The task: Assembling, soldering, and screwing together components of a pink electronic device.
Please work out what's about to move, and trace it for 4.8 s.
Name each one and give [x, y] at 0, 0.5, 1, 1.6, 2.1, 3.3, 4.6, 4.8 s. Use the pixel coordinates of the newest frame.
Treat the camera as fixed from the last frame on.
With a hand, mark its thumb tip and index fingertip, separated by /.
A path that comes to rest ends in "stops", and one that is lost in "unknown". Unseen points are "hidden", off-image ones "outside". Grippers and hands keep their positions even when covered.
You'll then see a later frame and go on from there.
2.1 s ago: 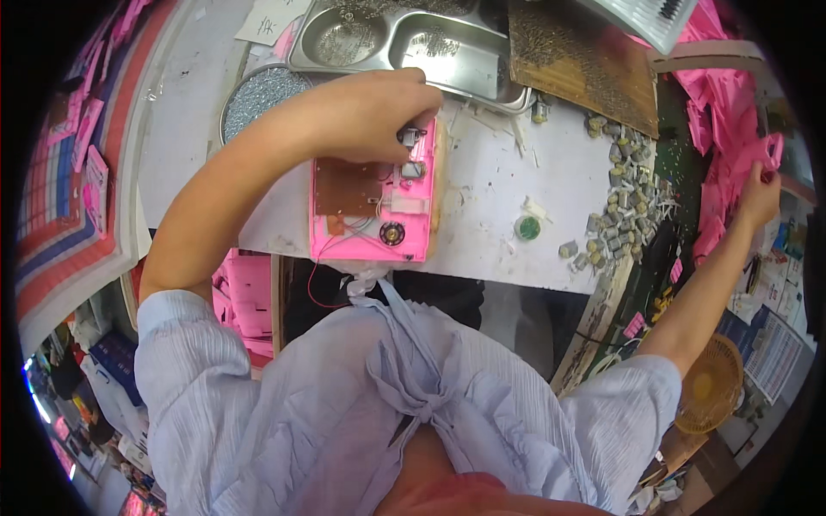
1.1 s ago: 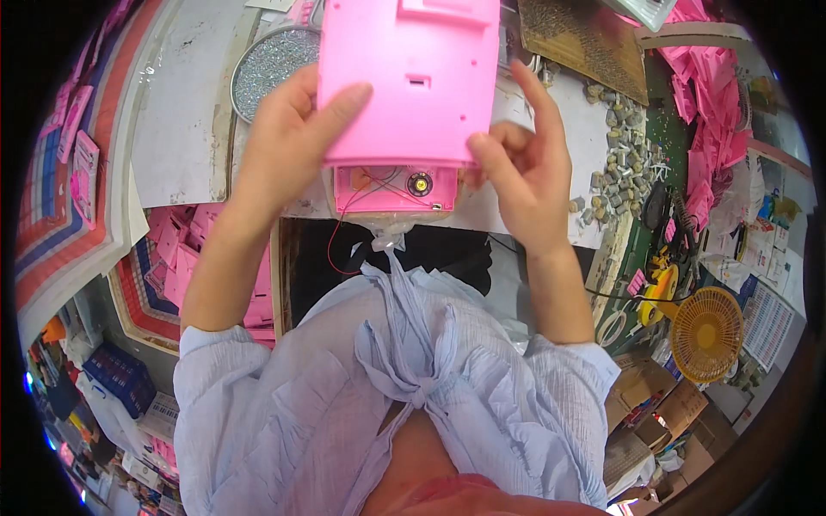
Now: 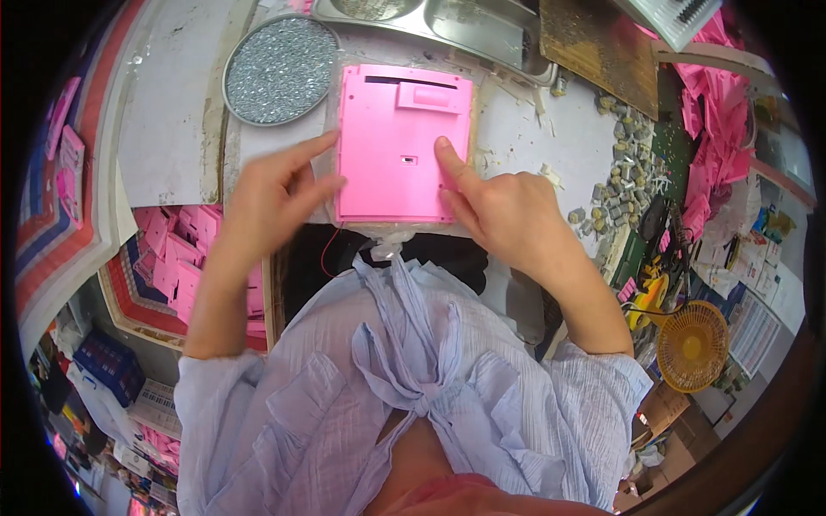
left hand: [327, 163]/[324, 127] [270, 72]/[262, 73] [263, 63]/[246, 71] [334, 93]/[322, 98] [362, 90]/[341, 89] [433, 149]/[430, 140] [287, 104]/[283, 95] [269, 89]/[262, 82]
right hand: [451, 196]/[446, 145] [323, 52]/[329, 43] [354, 9]/[357, 2] [477, 66]/[476, 65] [466, 76]/[465, 73] [306, 13]/[325, 11] [472, 187]/[475, 177] [456, 195]/[451, 180]

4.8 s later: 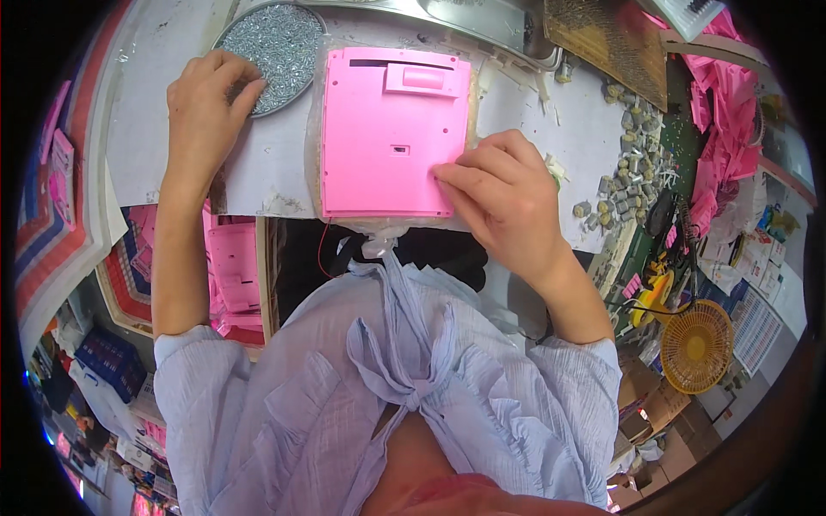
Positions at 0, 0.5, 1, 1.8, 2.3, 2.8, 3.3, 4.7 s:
gray electric screwdriver: hidden hidden outside [651, 252] [659, 253] [654, 281] [579, 333] [675, 288]
left hand: [254, 79]/[247, 72] [249, 66]/[233, 71] [254, 81]/[244, 74] [348, 138]/[341, 115] [267, 50]/[255, 61] [405, 165]/[407, 154] [409, 163]/[407, 154] [426, 186]/[420, 174]
right hand: [453, 187]/[446, 171] [595, 94]/[603, 67] unknown

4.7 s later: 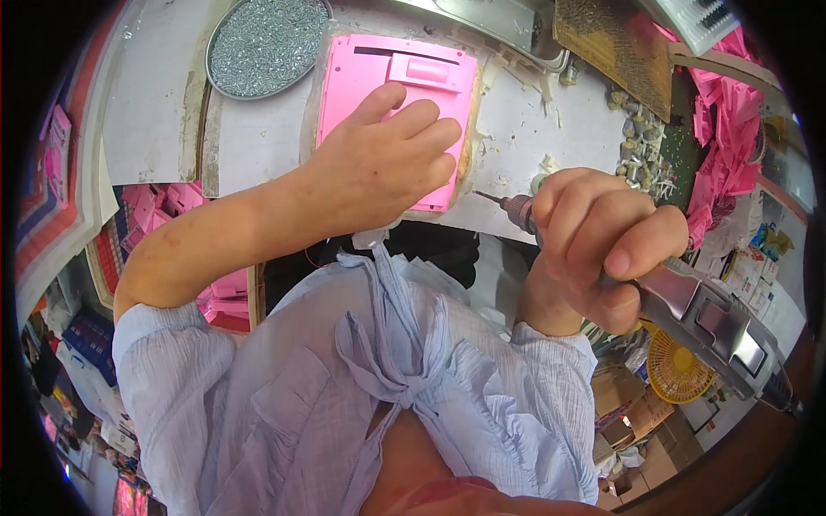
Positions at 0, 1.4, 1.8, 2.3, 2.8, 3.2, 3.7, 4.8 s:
gray electric screwdriver: [671, 297] [633, 269] [622, 267] [633, 211] [651, 67] [691, 44] outside hidden
left hand: [422, 179]/[417, 166] [404, 209]/[395, 198] [391, 193]/[379, 179] [399, 176]/[394, 163] [397, 179]/[390, 168] [398, 177]/[396, 162] [333, 113]/[327, 88] [334, 55]/[324, 39]
right hand: [605, 324]/[625, 265] [558, 283]/[563, 222] [486, 253]/[514, 204] [491, 194]/[520, 167] [516, 31]/[541, 31] [610, 40]/outside [356, 19]/outside outside

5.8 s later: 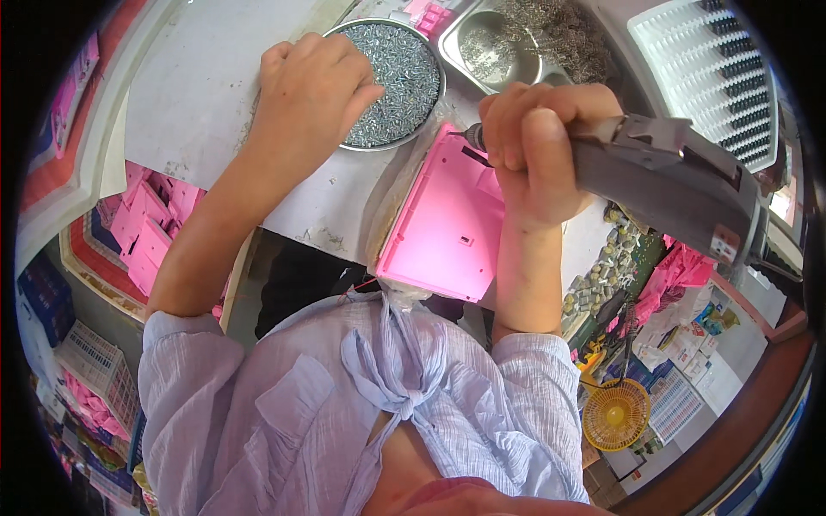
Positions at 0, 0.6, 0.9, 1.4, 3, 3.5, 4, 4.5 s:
pink plastic back cover: [449, 217] [449, 217] [449, 217] [449, 217] [449, 217] [449, 217] [449, 217] [472, 220]
gray electric screwdriver: [639, 174] [639, 214] [655, 276] [626, 293] [529, 376] [649, 319] [629, 302] [650, 354]
left hand: [375, 88]/[362, 83] [403, 156]/[395, 145] [415, 194]/[423, 181] [372, 112]/[367, 100] [391, 249]/[424, 236] [454, 250]/[493, 240] [455, 245]/[483, 231] [468, 190]/[478, 144]
right hand: [526, 107]/[534, 107] [491, 159]/[511, 155] [611, 335]/[601, 240] [486, 332]/[508, 273] [382, 363]/[408, 347] [636, 334]/[638, 311] [604, 295]/[599, 290] [656, 396]/[663, 372]

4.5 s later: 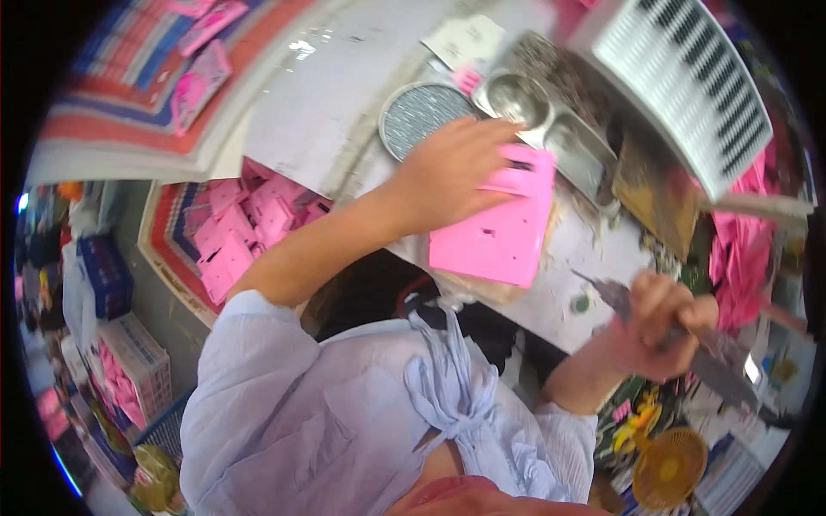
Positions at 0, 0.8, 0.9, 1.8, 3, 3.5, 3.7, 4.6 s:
pink plastic back cover: [497, 217] [193, 44] hidden hidden hidden hidden hidden hidden
gray electric screwdriver: [690, 346] [689, 234] [693, 240] [720, 141] stops
pink housing with circuit board and black mechanism: hidden [192, 99] [178, 94] [491, 242] [493, 230] stops
left hand: [493, 196]/[496, 160] [209, 86]/[197, 69] [201, 75]/[194, 72] [446, 208]/[460, 165] [467, 270]/[477, 252] [457, 311]/[476, 303] [435, 282]/[442, 273] [417, 274]/[420, 263]
right hand: [688, 344]/[688, 315] [652, 242]/[663, 181] [662, 246]/[690, 199] [566, 257]/[539, 210] [517, 256]/[529, 216] [489, 341]/[487, 320] [465, 285]/[475, 260] [547, 142]/[557, 129]

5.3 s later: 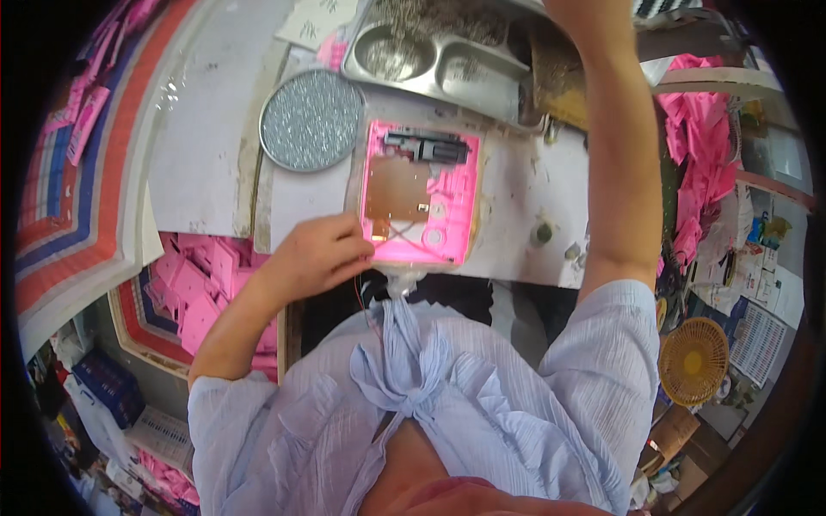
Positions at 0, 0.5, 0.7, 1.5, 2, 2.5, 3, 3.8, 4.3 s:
small white plastic latch with pin: hidden hidden hidden [569, 175] [564, 181] [521, 126] [481, 66] [512, 93] [506, 76]
left hand: [365, 264]/[363, 252] [360, 267]/[363, 253] [359, 267]/[365, 252] [449, 67]/[447, 65] [455, 51]/[455, 44] [480, 58]/[475, 61] [489, 50]/[454, 58] [484, 61]/[481, 61] [506, 80]/[500, 74]
right hand: outside [444, 243]/[443, 234] [441, 248]/[442, 235] [568, 188]/[574, 183] [546, 185]/[556, 171] [518, 129]/[520, 121] [476, 76]/[486, 67] [502, 109]/[504, 97] [511, 64]/[497, 102]

